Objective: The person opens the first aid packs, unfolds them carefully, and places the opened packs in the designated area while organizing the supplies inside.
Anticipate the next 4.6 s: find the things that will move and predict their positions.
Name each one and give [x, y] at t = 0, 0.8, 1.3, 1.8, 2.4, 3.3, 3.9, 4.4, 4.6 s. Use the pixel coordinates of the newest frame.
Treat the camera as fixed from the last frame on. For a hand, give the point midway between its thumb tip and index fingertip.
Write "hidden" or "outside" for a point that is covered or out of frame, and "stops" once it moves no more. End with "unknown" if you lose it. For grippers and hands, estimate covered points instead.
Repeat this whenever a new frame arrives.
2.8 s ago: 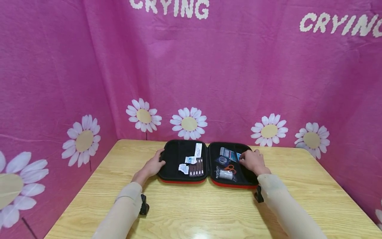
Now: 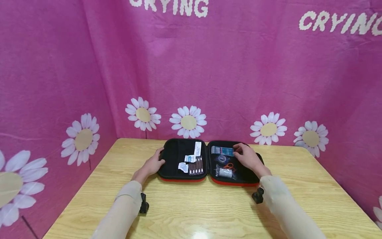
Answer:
blue and white wipe sachet: [190, 159] [190, 159] [190, 159] [190, 159] [190, 159] [190, 158] [189, 155] [173, 157] [169, 160]
right hand: [234, 149] [213, 168] stops

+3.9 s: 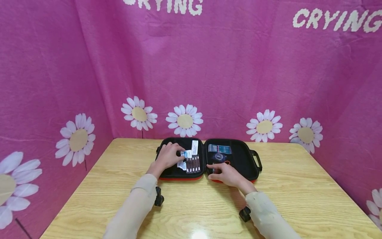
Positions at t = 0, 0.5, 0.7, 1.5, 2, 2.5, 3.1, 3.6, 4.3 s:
blue and white wipe sachet: [186, 154] [170, 156] [166, 159] [175, 168] [176, 168] [182, 168] [185, 169] stops
left hand: [188, 153] [172, 155] [168, 158] [176, 166] [173, 165] [179, 164] [180, 163] [177, 160] [185, 160]

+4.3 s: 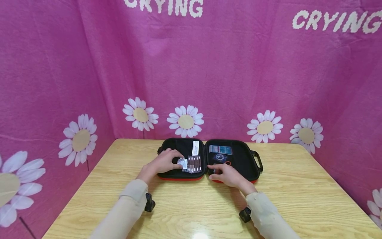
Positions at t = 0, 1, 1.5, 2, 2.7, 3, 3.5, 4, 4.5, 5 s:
small white wipe sachet: [182, 163] [174, 160] [168, 161] [170, 166] [180, 168] [178, 167] [181, 167] stops
left hand: [186, 160] [180, 159] [174, 161] [173, 163] [179, 164] [178, 164] [179, 164] [177, 162] [179, 164] [177, 160]

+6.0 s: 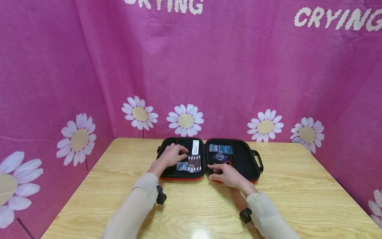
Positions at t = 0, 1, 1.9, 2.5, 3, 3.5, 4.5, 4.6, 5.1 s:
pack of brown iodine swabs: [195, 163] [193, 164] [183, 154] [176, 148] [164, 145] [165, 151] [179, 155] [182, 156] [184, 157]
left hand: [190, 153] [194, 154] [183, 144] [174, 139] [164, 140] [163, 144] [175, 150] stops

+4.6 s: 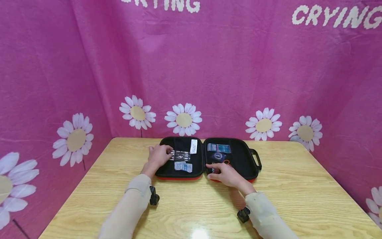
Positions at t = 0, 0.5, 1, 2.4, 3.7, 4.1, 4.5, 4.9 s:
pack of brown iodine swabs: [180, 155] [182, 157] [183, 157] [189, 158] stops
white wrapped adhesive bandage: [193, 147] [193, 147] [193, 147] [193, 147] [194, 148] [194, 147] [192, 144] [186, 144]
left hand: [176, 150] [175, 152] [175, 156] [186, 147] [197, 149] [196, 151] [192, 144] [183, 140]

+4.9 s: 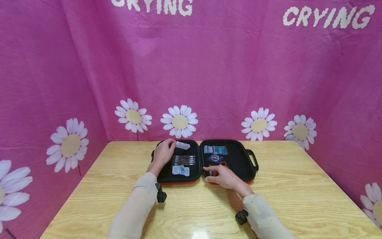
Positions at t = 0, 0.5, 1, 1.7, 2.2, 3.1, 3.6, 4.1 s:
white wrapped adhesive bandage: [182, 145] [180, 155] [182, 161] [183, 158] [169, 150] [164, 152] [174, 152] [176, 152]
left hand: [179, 142] [175, 146] [181, 152] [179, 157] [165, 151] [163, 150] [172, 151] [169, 152]

